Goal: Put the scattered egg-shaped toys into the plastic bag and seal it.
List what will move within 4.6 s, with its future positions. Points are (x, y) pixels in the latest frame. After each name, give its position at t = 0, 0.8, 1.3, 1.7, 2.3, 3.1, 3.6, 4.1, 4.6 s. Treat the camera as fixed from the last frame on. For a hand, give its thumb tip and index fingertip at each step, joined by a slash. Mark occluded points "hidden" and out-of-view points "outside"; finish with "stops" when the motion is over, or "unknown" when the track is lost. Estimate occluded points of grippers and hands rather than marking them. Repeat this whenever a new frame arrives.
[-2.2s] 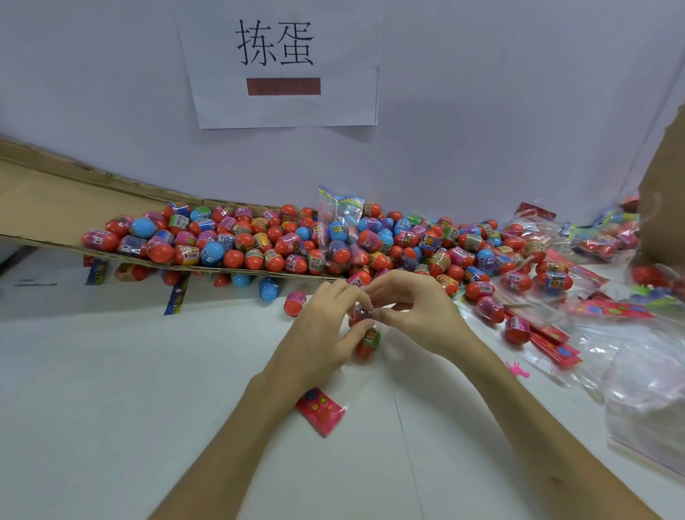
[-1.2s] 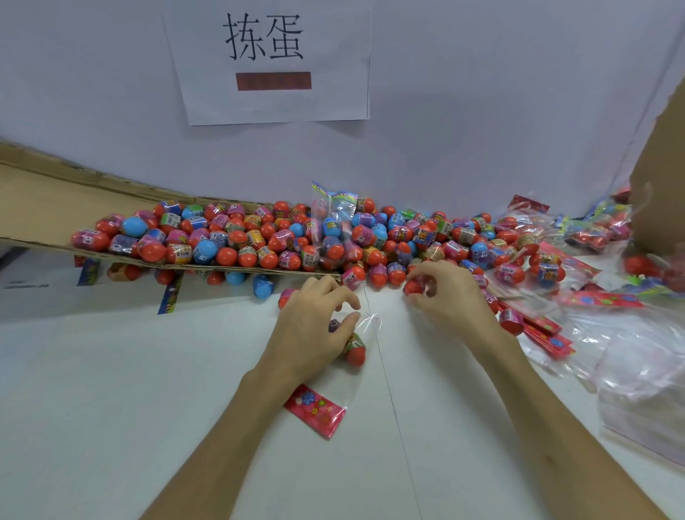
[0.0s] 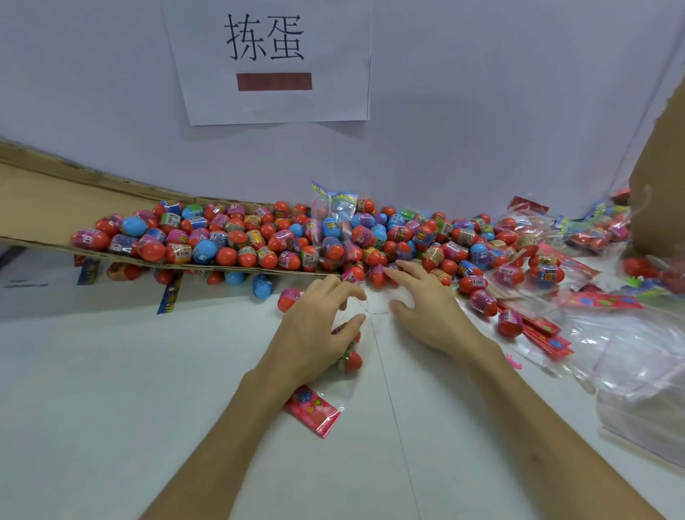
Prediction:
clear plastic bag with red header: (333, 378) (334, 372) (339, 368) (340, 354) (347, 331) (360, 310) (357, 316) (363, 321) (346, 310)
red egg with green wrapper: (351, 360) (350, 361) (354, 360) (358, 344) (357, 340) (373, 313) (369, 321) (379, 329) (359, 316)
red egg with dark blue wrapper: hidden hidden hidden (329, 348) (333, 332) (346, 313) (340, 322) (351, 330) (332, 318)
red egg with pink wrapper: (356, 323) (359, 338) (366, 336) (364, 324) hidden hidden hidden (372, 305) hidden
red egg with purple-blue wrapper: (394, 274) (351, 309) (339, 318) (342, 318) (345, 307) (355, 278) (349, 281) (352, 291) (326, 281)
left hand: (362, 314)/(365, 297) (371, 315)/(359, 270) (356, 304)/(365, 277) (339, 286)/(337, 318) (343, 282)/(353, 289) (352, 277)/(359, 273) (348, 281)/(355, 267) (360, 290)/(365, 284) (337, 281)/(336, 273)
right hand: (394, 298)/(385, 269) (363, 297)/(360, 296) (353, 302)/(345, 314) (359, 307)/(351, 306) (360, 299)/(356, 284) (368, 278)/(367, 272) (363, 280)/(364, 272) (364, 280)/(366, 283) (348, 290)/(356, 268)

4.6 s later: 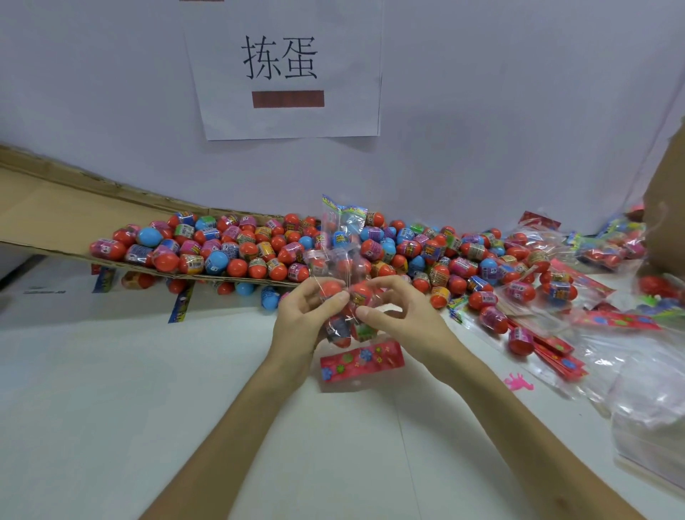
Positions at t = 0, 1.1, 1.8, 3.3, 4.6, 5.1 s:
clear plastic bag with red header: (353, 324) (356, 332) (377, 321) (375, 343) (356, 318) (341, 314)
red egg with green wrapper: (366, 330) (369, 340) (392, 332) (386, 354) (370, 329) (355, 323)
red egg with dark blue wrapper: (339, 331) (340, 340) hidden (356, 339) (342, 332) (325, 327)
red egg with pink wrapper: hidden hidden hidden (395, 326) (372, 305) (357, 293)
red egg with purple-blue wrapper: (334, 295) (341, 306) (372, 290) (368, 316) (345, 308) (325, 299)
left hand: (345, 294)/(344, 287) (323, 278)/(343, 272) (371, 324)/(373, 303) (366, 298)/(382, 308) (338, 285)/(349, 282) (315, 275)/(330, 271)
right hand: (355, 304)/(364, 282) (357, 299)/(360, 291) (379, 280)/(388, 259) (375, 284)/(372, 280) (381, 279)/(382, 277) (393, 273)/(390, 282)

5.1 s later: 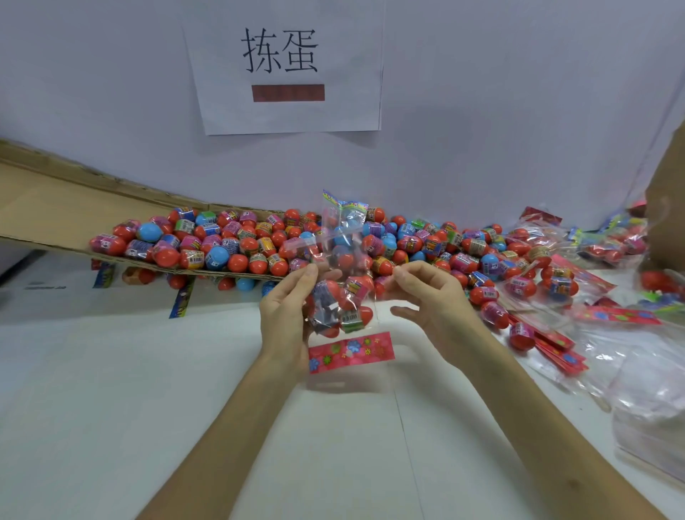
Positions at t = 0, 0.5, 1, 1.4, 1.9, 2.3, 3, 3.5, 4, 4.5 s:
clear plastic bag with red header: (342, 309) (340, 303) (331, 297) (332, 289) (334, 286) (327, 287) (315, 295) (316, 315) (349, 320) (355, 321)
red egg with green wrapper: (356, 318) (356, 312) (348, 305) (350, 293) (353, 290) (346, 292) (332, 305) (322, 324) (358, 337) (365, 342)
red egg with dark blue wrapper: (326, 322) (327, 319) (321, 314) (323, 309) (327, 307) (321, 309) hidden hidden (330, 332) (335, 336)
red egg with pink wrapper: (359, 288) (356, 285) (344, 280) (338, 271) (340, 270) (334, 272) (328, 280) (323, 298) (363, 314) (372, 318)
red egg with purple-blue wrapper: (326, 294) (325, 293) (314, 289) (312, 285) (315, 283) (311, 284) (300, 284) (320, 295) (339, 306) (342, 310)
left hand: (316, 270)/(331, 266) (311, 266)/(327, 263) (301, 263)/(316, 261) (299, 266)/(304, 260) (298, 263)/(308, 261) (293, 264)/(305, 258) (289, 258)/(300, 253) (282, 269)/(299, 276) (330, 277)/(343, 274) (332, 281)/(351, 281)
right hand: (394, 268)/(392, 277) (372, 289)/(373, 298) (364, 306)/(373, 312) (348, 310)/(342, 313) (322, 338)/(321, 350) (319, 346)/(319, 363) (345, 328)/(360, 343) (334, 354)/(350, 361) (366, 294)/(367, 302) (397, 273)/(385, 274)

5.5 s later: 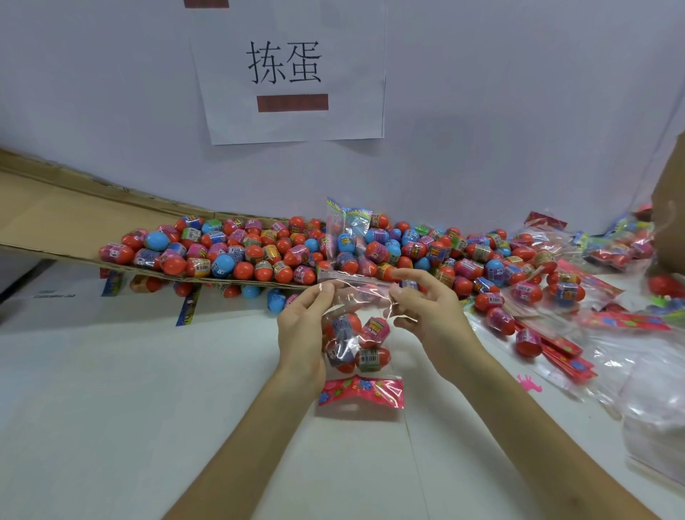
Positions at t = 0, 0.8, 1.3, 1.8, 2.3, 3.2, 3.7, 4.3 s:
clear plastic bag with red header: (360, 342) (370, 361) (374, 365) (373, 368) (372, 368) (374, 370) (373, 370) (369, 358)
red egg with green wrapper: (372, 359) (374, 373) (375, 378) (372, 382) (370, 380) (372, 384) (372, 385) (369, 375)
red egg with pink wrapper: (375, 332) (383, 353) (387, 357) (385, 359) (384, 360) (386, 363) (387, 363) (382, 352)
red egg with purple-blue wrapper: (346, 327) hidden hidden hidden hidden hidden hidden (364, 337)
left hand: (330, 287)/(343, 284) (362, 297)/(376, 284) (366, 303)/(379, 286) (366, 308)/(381, 301) (370, 303)/(382, 293) (371, 304)/(381, 290) (370, 307)/(385, 292) (356, 292)/(368, 281)
right hand: (389, 287)/(388, 272) (371, 294)/(366, 285) (374, 296)/(372, 289) (382, 295)/(376, 294) (410, 267)/(412, 270) (404, 271)/(408, 271) (379, 294)/(382, 291) (427, 265)/(425, 266)

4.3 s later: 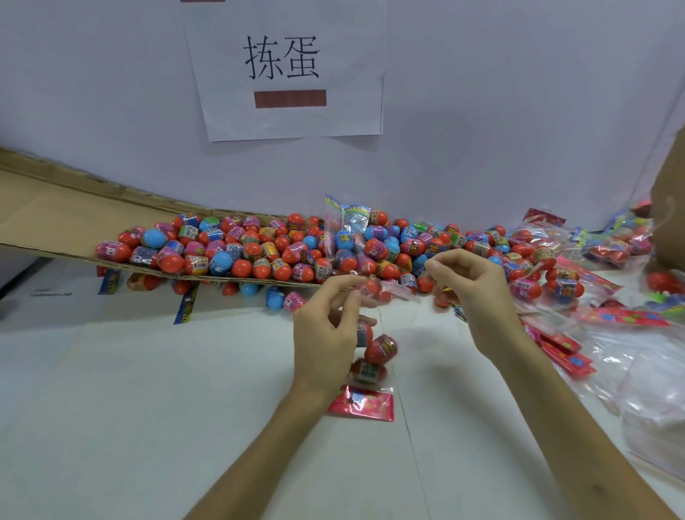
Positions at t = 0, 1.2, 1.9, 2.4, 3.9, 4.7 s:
clear plastic bag with red header: (368, 355) (329, 341) (338, 344) (343, 347) (344, 333) (364, 321)
red egg with green wrapper: (368, 372) (340, 349) (349, 354) (351, 358) (357, 342) (376, 336)
red egg with dark blue wrapper: hidden (313, 351) (322, 355) (325, 358) (327, 345) (349, 333)
red egg with pink wrapper: (381, 350) (341, 324) (350, 331) (354, 333) (352, 319) (373, 313)
red egg with purple-blue wrapper: (363, 335) (315, 320) (326, 324) (329, 325) (325, 318) (351, 306)
thin clear adhesive backing strip: (412, 277) (425, 266) (433, 183) stops
left hand: (355, 290)/(367, 279) (296, 291)/(306, 281) (308, 291)/(317, 282) (313, 290)/(322, 281) (307, 279)/(313, 281) (352, 286)/(359, 281)
right hand: (426, 262)/(424, 263) (448, 261)/(443, 260) (418, 191)/(430, 141) (435, 262)/(416, 244) (371, 320)/(372, 322) (378, 297)/(382, 299)

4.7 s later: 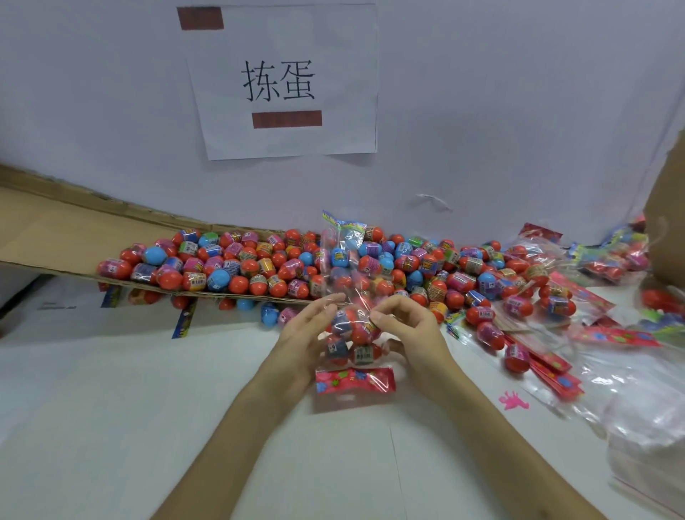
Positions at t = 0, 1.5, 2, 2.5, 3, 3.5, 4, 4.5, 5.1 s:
clear plastic bag with red header: (353, 339) (361, 357) (363, 369) (365, 373) (369, 373) (368, 359) (369, 360) (367, 358) (373, 352)
red egg with green wrapper: (365, 354) (373, 361) (375, 370) (377, 370) (381, 371) (381, 363) (381, 362) (379, 361) (385, 355)
red egg with dark blue wrapper: (338, 351) (343, 361) (344, 370) (346, 372) (350, 372) (349, 361) (347, 362) (345, 364) (353, 357)
red egg with pink wrapper: (363, 331) (368, 339) (371, 349) (374, 350) (380, 346) (378, 339) (378, 337) (375, 335) (380, 329)
left hand: (341, 306)/(350, 299) (354, 325)/(368, 318) (353, 333)/(370, 326) (346, 339)/(347, 349) (339, 343)/(337, 356) (341, 309)/(337, 344) (351, 320)/(337, 342) (353, 347)/(331, 347) (349, 348)/(331, 342)
right hand: (368, 315)/(372, 317) (368, 324)/(359, 314) (371, 334)/(363, 326) (382, 341)/(385, 337) (388, 344)/(396, 344) (387, 336)/(394, 338) (391, 334)/(402, 335) (401, 331)/(406, 340) (389, 335)/(399, 325)

